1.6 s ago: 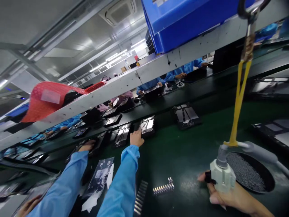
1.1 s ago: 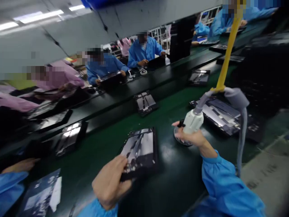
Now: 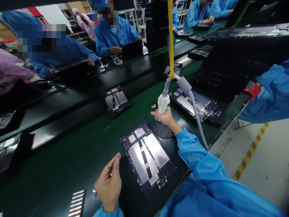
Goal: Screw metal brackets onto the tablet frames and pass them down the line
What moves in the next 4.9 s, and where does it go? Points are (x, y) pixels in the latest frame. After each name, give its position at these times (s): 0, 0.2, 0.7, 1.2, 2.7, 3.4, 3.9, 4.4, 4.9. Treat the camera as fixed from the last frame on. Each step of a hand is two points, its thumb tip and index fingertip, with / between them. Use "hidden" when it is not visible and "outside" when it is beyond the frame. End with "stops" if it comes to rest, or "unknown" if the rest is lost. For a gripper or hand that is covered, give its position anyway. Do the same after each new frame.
white electric screwdriver: (163, 104) (162, 105) (162, 105) (162, 105) (125, 147) (173, 107) (162, 107) (161, 108) (118, 136)
strip of small metal brackets: (103, 183) (103, 183) (103, 183) (103, 183) (103, 183) (108, 174) (109, 176) (107, 180) (104, 182)
left hand: (118, 160)/(115, 155) (125, 163)/(123, 161) (134, 171)/(131, 169) (129, 169)/(127, 168) (129, 156)/(129, 154) (115, 168)/(112, 167) (115, 170)/(114, 169) (115, 177)/(113, 173) (124, 172)/(126, 165)
right hand: (151, 112)/(153, 108) (151, 113)/(152, 108) (150, 113)/(151, 109) (151, 113)/(152, 108) (109, 168)/(113, 162) (151, 122)/(155, 117) (149, 117)/(152, 112) (149, 117)/(151, 112) (102, 159)/(107, 149)

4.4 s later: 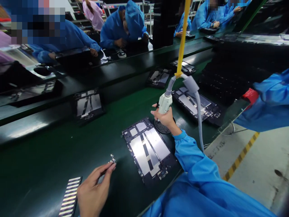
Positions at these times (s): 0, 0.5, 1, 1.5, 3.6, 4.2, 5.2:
white electric screwdriver: (165, 104) (121, 125) (121, 128) (122, 130) (178, 101) (171, 105) (138, 125)
black tablet frame with silver panels: (89, 104) (89, 104) (89, 104) (89, 104) (129, 154) (144, 149) (145, 151)
left hand: (114, 166)/(111, 162) (122, 163)/(123, 157) (118, 164)/(121, 156) (118, 170)/(125, 163) (127, 191)/(133, 176) (152, 176)/(159, 171) (127, 149)/(127, 149)
right hand: (152, 111)/(154, 107) (103, 147)/(108, 138) (107, 147)/(108, 141) (106, 149)/(109, 143) (162, 109)/(164, 105) (156, 113)/(160, 110) (112, 146)/(115, 134)

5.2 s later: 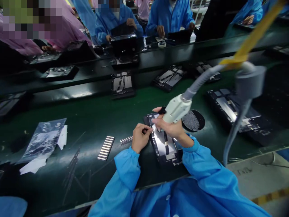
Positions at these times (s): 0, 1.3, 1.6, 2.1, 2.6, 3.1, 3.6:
white electric screwdriver: (177, 109) (212, 106) (218, 106) (206, 108) (217, 104) (152, 108) (151, 110)
strip of small metal brackets: (127, 140) (134, 133) (135, 133) (132, 136) (134, 137) (130, 137) (130, 137)
left hand: (151, 129)/(151, 130) (142, 131)/(137, 128) (141, 130)/(139, 131) (139, 135)/(137, 132) (139, 136)/(137, 136) (138, 135)/(139, 135) (136, 137)/(140, 136)
right hand: (152, 119)/(153, 111) (179, 113)/(180, 108) (194, 109)/(197, 105) (188, 111)/(189, 108) (182, 109)/(184, 103) (137, 119)/(139, 114) (137, 121)/(139, 118)

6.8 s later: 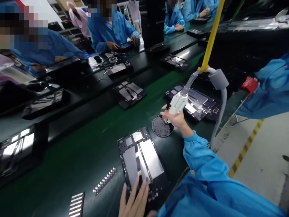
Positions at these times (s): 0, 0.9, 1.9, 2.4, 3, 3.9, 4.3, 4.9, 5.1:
white electric screwdriver: (178, 103) (167, 105) (121, 143) (119, 148) (133, 137) (167, 108) (167, 110) (142, 127) (117, 137)
black tablet frame with silver panels: (141, 163) (149, 160) stops
strip of small metal brackets: (105, 181) (105, 181) (105, 181) (105, 181) (104, 184) (103, 174) stops
left hand: (146, 201)/(148, 186) (118, 168)/(118, 164) (131, 157)/(129, 156) (129, 157)/(130, 154) (100, 191)/(95, 191) (98, 185)/(95, 190) (95, 184)/(92, 181) (122, 176)/(123, 165) (114, 187)/(119, 181)
right hand: (160, 113)/(163, 109) (155, 112)/(156, 108) (104, 169)/(105, 157) (102, 171)/(106, 162) (109, 168)/(110, 146) (154, 119)/(155, 113) (153, 119)/(155, 115) (119, 150)/(121, 138) (102, 160)/(103, 150)

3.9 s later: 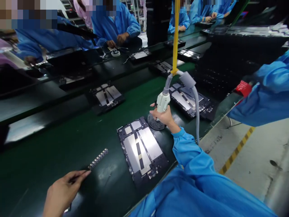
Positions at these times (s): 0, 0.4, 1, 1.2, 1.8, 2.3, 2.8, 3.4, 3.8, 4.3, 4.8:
white electric screwdriver: (163, 102) (163, 104) (137, 114) (113, 124) (115, 125) (115, 123) (110, 129) (110, 130) (113, 124) (113, 126) (114, 133)
left hand: (90, 170)/(87, 174) (88, 167)/(85, 166) (115, 163)/(117, 154) (106, 171)/(111, 167) (103, 174)/(106, 170) (110, 161)/(115, 156) (120, 155)/(123, 152) (120, 154)/(122, 155) (114, 158)/(114, 156) (107, 158)/(109, 155) (151, 188)/(150, 171)
right hand: (150, 111)/(151, 106) (149, 111)/(151, 108) (114, 134)/(116, 124) (96, 144)/(98, 135) (102, 142)/(103, 135) (97, 144)/(99, 134) (89, 154)/(96, 140) (89, 156)/(93, 145) (96, 143)/(99, 135) (96, 145)/(100, 137) (97, 148)/(99, 141)

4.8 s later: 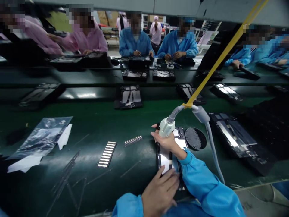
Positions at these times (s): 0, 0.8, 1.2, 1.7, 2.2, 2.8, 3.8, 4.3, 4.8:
white electric screwdriver: (166, 128) (163, 126) (164, 127) (159, 130) (209, 110) outside hidden outside (227, 123)
black tablet frame with silver panels: (172, 158) (172, 159) (172, 159) (172, 159) (176, 154) (143, 95) stops
black tablet frame with silver panels: (129, 96) (129, 96) (129, 96) (129, 96) (129, 96) (129, 96) (100, 86) (134, 112) (191, 155)
left hand: (178, 196)/(179, 180) (171, 163)/(168, 149) (172, 131)/(167, 118) (169, 132)/(164, 118) (176, 193)/(177, 179) (128, 110)/(134, 103) (86, 99)/(92, 98) unknown
right hand: (151, 132)/(152, 128) (148, 136)/(150, 131) (149, 137)/(151, 134) (148, 142)/(152, 137) (183, 115)/(182, 106) (257, 14)/(266, 18) unknown

